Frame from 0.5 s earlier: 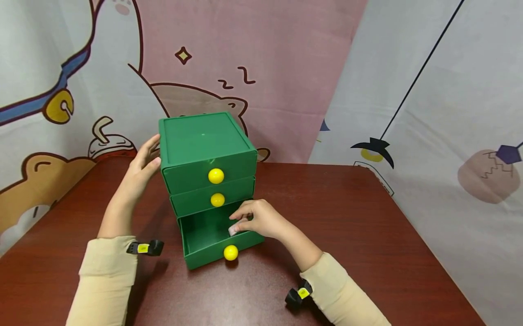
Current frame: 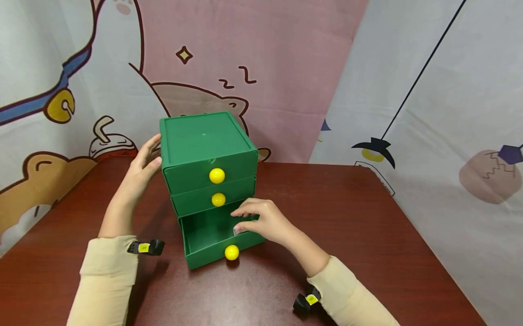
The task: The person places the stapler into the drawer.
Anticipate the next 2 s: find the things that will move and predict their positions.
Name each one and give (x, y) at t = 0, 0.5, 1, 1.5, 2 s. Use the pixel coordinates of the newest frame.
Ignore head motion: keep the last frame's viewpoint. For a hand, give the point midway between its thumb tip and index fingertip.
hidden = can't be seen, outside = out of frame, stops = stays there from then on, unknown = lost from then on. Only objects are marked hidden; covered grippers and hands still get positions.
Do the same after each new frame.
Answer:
small pale pink stapler: (243, 227) (243, 227) (243, 227) (244, 223) (237, 206)
green drawer with yellow knob: (222, 239) (222, 239) (223, 238) (221, 234) (216, 219)
right hand: (239, 224) (241, 246) (237, 258) (233, 250) (226, 227)

